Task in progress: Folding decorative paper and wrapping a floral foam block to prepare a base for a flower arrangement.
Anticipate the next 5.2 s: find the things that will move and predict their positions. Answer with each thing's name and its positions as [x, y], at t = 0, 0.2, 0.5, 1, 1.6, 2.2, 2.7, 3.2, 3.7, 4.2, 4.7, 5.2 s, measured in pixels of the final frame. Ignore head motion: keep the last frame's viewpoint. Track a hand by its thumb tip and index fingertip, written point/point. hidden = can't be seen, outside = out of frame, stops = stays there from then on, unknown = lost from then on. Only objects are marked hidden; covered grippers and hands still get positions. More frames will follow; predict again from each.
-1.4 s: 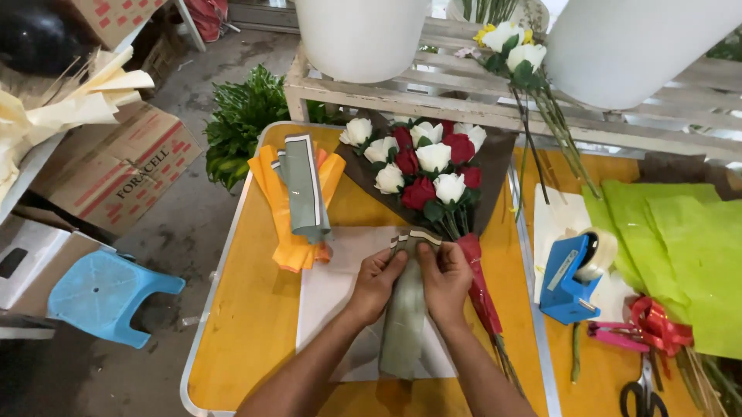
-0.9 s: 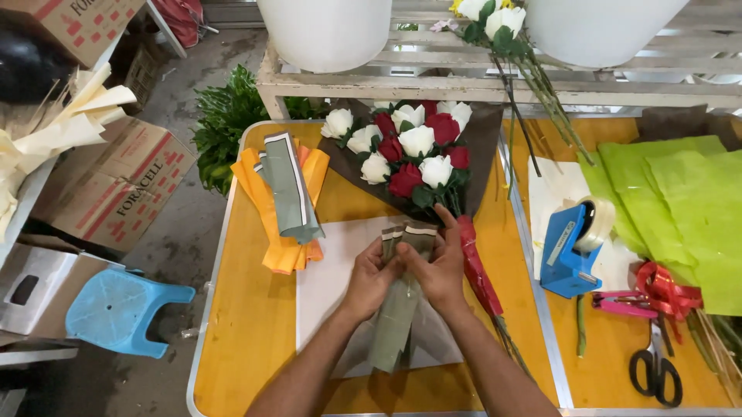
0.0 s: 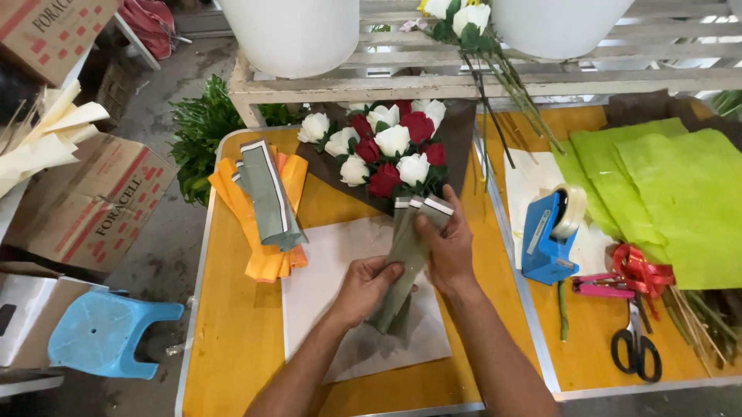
folded gray-green wrapping paper with white border: [407, 262] [398, 256] [403, 257] [436, 249] [408, 270] [376, 256] [352, 279] [368, 256] [383, 275] [394, 277] [401, 266] [392, 260]
left hand: [406, 264]/[414, 269] [402, 260]/[410, 263] [404, 264]/[412, 254] [428, 292]/[425, 288] [405, 260]/[404, 270] [370, 238]/[373, 238] [317, 221]/[322, 218] [358, 233]/[355, 224] [384, 250]/[378, 235] [386, 248]/[390, 246] [396, 259]/[402, 256] [386, 256]/[393, 256]
right hand: [415, 218]/[441, 188] [412, 223]/[433, 193] [425, 225]/[448, 186] [443, 206]/[461, 187] [406, 231]/[427, 196] [367, 257]/[372, 254] [344, 284]/[351, 281] [358, 256]/[364, 254] [391, 235]/[397, 223] [401, 230]/[408, 221] [420, 223]/[426, 217] [382, 251]/[394, 233]

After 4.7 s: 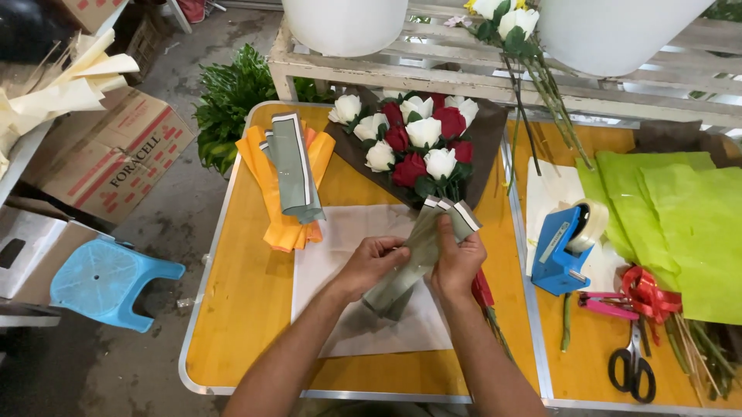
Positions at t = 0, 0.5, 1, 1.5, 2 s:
folded gray-green wrapping paper with white border: [417, 256] [410, 249] [429, 234] [412, 234] [396, 238]
left hand: [413, 248]/[419, 247] [406, 243]/[411, 245] [393, 233]/[384, 227] [388, 224]/[397, 225] [373, 245]/[383, 210]
right hand: [443, 216]/[450, 212] [401, 238]/[416, 223] [426, 221]/[445, 215] [398, 259]/[403, 227] [408, 257]/[392, 216]

